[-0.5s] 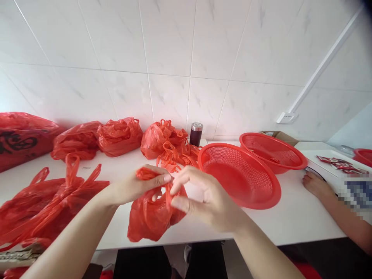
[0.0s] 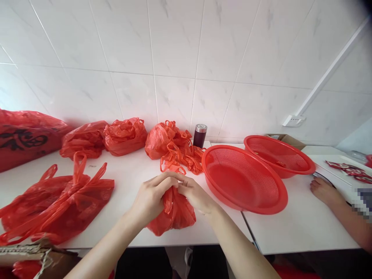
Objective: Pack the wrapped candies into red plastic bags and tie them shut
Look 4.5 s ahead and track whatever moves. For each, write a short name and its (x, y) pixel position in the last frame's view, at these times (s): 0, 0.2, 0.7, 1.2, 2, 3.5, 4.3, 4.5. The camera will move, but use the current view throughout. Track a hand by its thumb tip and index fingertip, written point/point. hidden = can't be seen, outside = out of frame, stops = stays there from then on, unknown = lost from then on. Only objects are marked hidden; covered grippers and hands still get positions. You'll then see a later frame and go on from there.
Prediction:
red plastic bag: (171, 212) (170, 219) (159, 208) (159, 198) (157, 202) (97, 200) stops
red plastic bag: hidden hidden hidden hidden hidden (187, 163) (200, 160) (185, 183)
left hand: (168, 188)/(178, 189) (161, 189)/(174, 181) (129, 214)/(137, 211) (146, 187)/(149, 189) (134, 201)/(134, 213) (136, 207)/(136, 203) (172, 201)/(176, 195) (172, 193)/(177, 186)
right hand: (173, 187)/(165, 180) (169, 188)/(168, 191) (189, 177)/(183, 174) (170, 185)/(169, 186) (185, 171)/(183, 181) (167, 194)/(166, 194) (201, 180)/(200, 179) (186, 215)/(184, 215)

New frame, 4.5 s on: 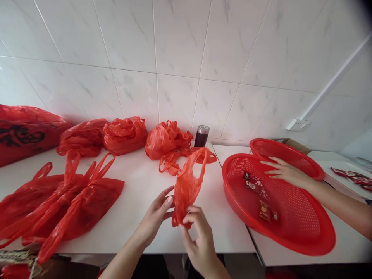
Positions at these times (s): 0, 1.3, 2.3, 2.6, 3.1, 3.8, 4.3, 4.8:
red plastic bag: (187, 188) (157, 243) (169, 228) (171, 225) (176, 220) (168, 223) (182, 222) (183, 220)
gold and red wrapped candies: (265, 211) (265, 211) (265, 211) (265, 211) (265, 211) (265, 211) (265, 211) (229, 187)
left hand: (173, 198)/(178, 190) (155, 212)/(150, 211) (160, 231)/(162, 226) (147, 205)/(154, 194) (152, 212)/(158, 198) (146, 211)/(148, 197) (160, 210)/(158, 194) (160, 209)/(157, 195)
right hand: (187, 223)/(185, 223) (175, 247)/(165, 250) unknown

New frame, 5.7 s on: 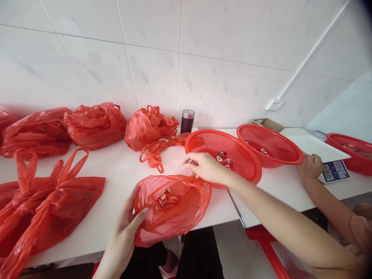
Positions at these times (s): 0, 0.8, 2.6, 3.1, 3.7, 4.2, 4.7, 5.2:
red plastic bag: (170, 209) (168, 209) hidden (165, 208) (150, 211) (125, 216) (134, 185) (149, 231)
red and white dotted wrapped candies: (225, 160) (220, 156) (169, 198) (169, 198) (169, 198) hidden hidden hidden
small dark wrapped candy: (223, 181) (223, 181) (224, 179) (214, 152) (160, 194) hidden hidden hidden
left hand: (149, 203)/(138, 185) (131, 214)/(124, 199) unknown
right hand: (189, 165)/(184, 164) (217, 159)/(215, 158) (222, 182)/(219, 179) (208, 161)/(206, 159) (181, 209)/(181, 206) (223, 167)/(210, 172) (241, 156)/(223, 159) (243, 138)/(225, 142)

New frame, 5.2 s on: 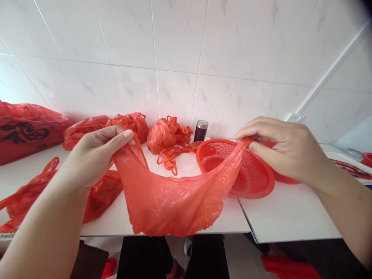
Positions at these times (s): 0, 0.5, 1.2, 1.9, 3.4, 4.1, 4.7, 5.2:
red plastic bag: (174, 201) (168, 191) (171, 187) (160, 193) (167, 194) (169, 199) (124, 186) (119, 189)
left hand: (130, 133)/(129, 143) (184, 163)/(181, 162) (175, 174)/(182, 176) (133, 180)/(137, 183) (144, 192)/(143, 201) (151, 200)/(149, 188) (120, 182)/(118, 178) (143, 202)/(142, 192)
right hand: (248, 143)/(234, 145) (173, 144)/(163, 142) (186, 151)/(177, 151) (211, 163)/(205, 172) (190, 173)/(184, 176) (191, 170)/(188, 172) (191, 175)/(190, 174) (189, 176)/(188, 176)

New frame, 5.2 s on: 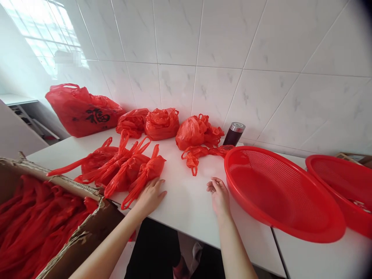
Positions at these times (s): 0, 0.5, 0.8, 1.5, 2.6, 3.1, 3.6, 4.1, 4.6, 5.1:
red plastic bag: (148, 173) (140, 169) stops
red plastic bag: (193, 156) (193, 156) (193, 156) (191, 166) (184, 204) (240, 232) (252, 238) (190, 211) (204, 214) (178, 209)
red plastic colander basket: (346, 186) (346, 186) (346, 186) (346, 186) (346, 186) (348, 175) (349, 167) (258, 176) (255, 179) (255, 179)
left hand: (165, 191)/(165, 182) (159, 186)/(159, 180) (174, 188)/(175, 182) (184, 172)/(184, 173) (162, 179)/(161, 178) (236, 193)/(228, 177) (236, 191)/(239, 191) (165, 188)/(160, 176) (179, 224)/(177, 218) (150, 182)/(152, 183)
right hand: (214, 180)/(212, 180) (213, 180)/(211, 180) (210, 181)/(208, 181) (207, 181)/(206, 180) outside unknown

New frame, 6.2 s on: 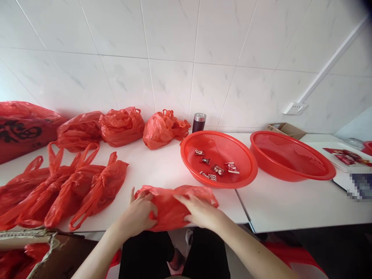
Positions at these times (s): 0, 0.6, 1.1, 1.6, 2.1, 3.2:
red plastic bag: (173, 206) (165, 214) (178, 217) (179, 204) (174, 202) (170, 201)
dark red wrapped candies: (202, 157) (202, 157) (202, 156) (184, 157) (166, 194) (166, 194)
wrapped candies with white lettering: (209, 176) (209, 176) (209, 176) (209, 176) (209, 176) (179, 199)
left hand: (151, 221)/(155, 222) (144, 217)/(147, 207) (145, 210)/(152, 193) (158, 192)/(159, 178) (155, 192)/(155, 174) (144, 199)/(140, 185)
right hand: (185, 219)/(177, 199) (184, 225)/(171, 200) (206, 163)/(197, 157) (184, 167)/(179, 160) (188, 163)/(185, 156) (170, 193)/(161, 179)

